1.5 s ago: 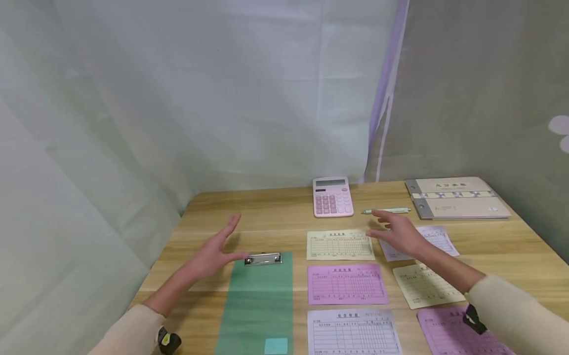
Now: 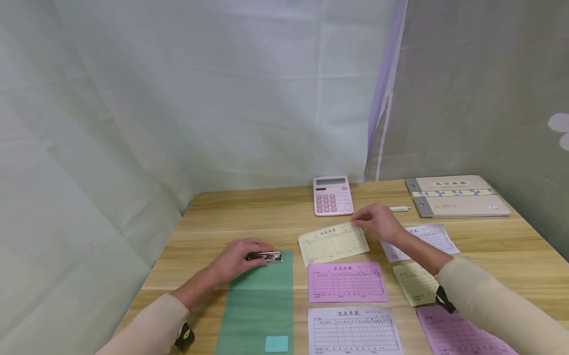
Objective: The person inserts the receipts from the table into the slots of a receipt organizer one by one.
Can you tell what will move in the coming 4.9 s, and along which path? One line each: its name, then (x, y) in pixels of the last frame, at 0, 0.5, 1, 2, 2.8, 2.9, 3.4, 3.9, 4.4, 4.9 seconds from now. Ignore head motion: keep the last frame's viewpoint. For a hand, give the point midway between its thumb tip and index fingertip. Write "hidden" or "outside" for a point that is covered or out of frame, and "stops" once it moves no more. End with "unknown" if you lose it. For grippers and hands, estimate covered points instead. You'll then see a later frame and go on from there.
yellow receipt: (333, 244) (317, 239) (283, 273) (266, 284) (260, 275) stops
green clipboard receipt organizer: (259, 303) (259, 303) (259, 307) (259, 316) (257, 304) stops
right hand: (343, 223) (330, 219) (295, 249) (276, 257) (275, 255) (276, 255) (276, 254) (276, 254) (286, 247) (316, 229)

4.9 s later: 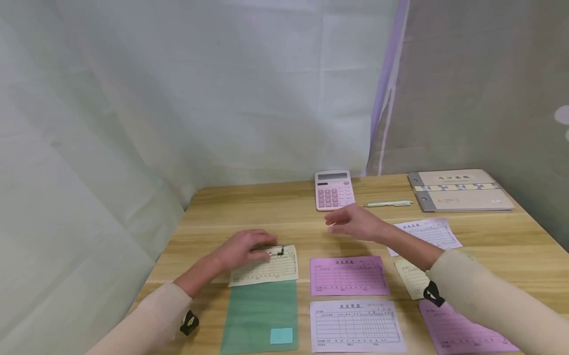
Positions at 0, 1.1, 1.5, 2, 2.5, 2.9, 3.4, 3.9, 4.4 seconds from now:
pink receipt: (349, 276) (349, 276) (354, 276) (346, 269) (328, 264) (297, 264) (273, 281) (265, 281) (264, 280)
right hand: (318, 225) (365, 263) (365, 257) (360, 247) (341, 240) (312, 240) (287, 254) (278, 254) (279, 254)

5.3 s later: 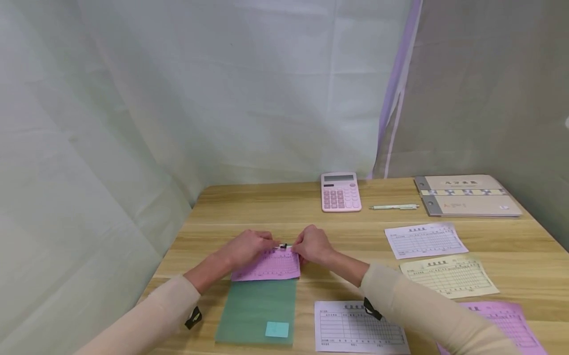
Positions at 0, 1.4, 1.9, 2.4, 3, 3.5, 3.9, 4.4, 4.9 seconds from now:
right hand: (283, 252) (281, 250) (282, 250) (283, 250) (282, 250) (293, 239) (324, 248) (361, 289) (365, 309)

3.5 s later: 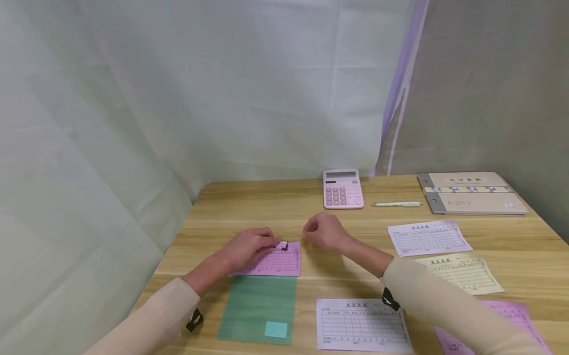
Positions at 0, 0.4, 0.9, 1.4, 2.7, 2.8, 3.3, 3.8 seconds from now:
white receipt: (363, 325) (363, 325) (363, 325) (363, 325) (334, 275) (333, 272) (337, 264) (337, 263)
right hand: (295, 237) (326, 246) (363, 287) (367, 307) (341, 257) (341, 255) (344, 246) (350, 248)

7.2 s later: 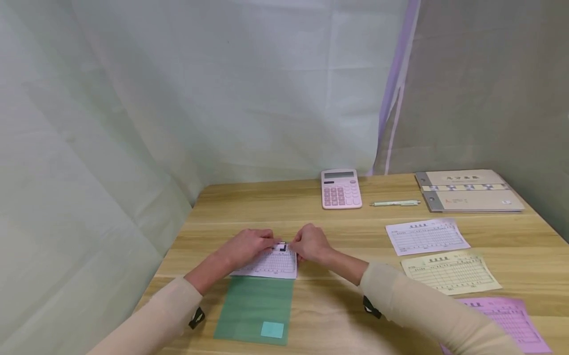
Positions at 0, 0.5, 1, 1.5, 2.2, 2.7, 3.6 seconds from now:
right hand: (282, 250) (282, 249) (282, 250) (282, 250) (284, 244) (283, 249) (348, 204)

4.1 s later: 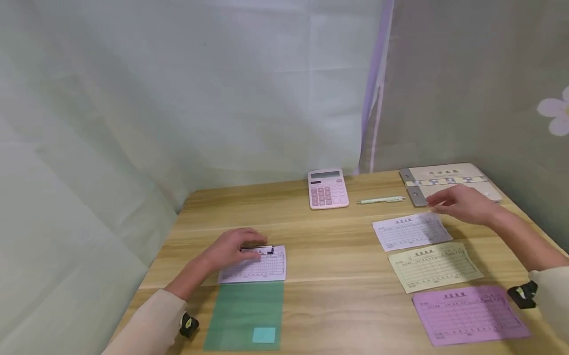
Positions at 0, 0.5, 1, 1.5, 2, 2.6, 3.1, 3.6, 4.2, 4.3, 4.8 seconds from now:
white receipt: (412, 231) (412, 231) (412, 230) (412, 230) (399, 221) (352, 240) (332, 253) (324, 250) (294, 270) (293, 270) (283, 274)
right hand: (422, 207) (439, 218) (430, 214) (430, 212) (419, 203) (369, 223) (348, 237) (339, 228) (306, 251) (304, 251) (298, 252)

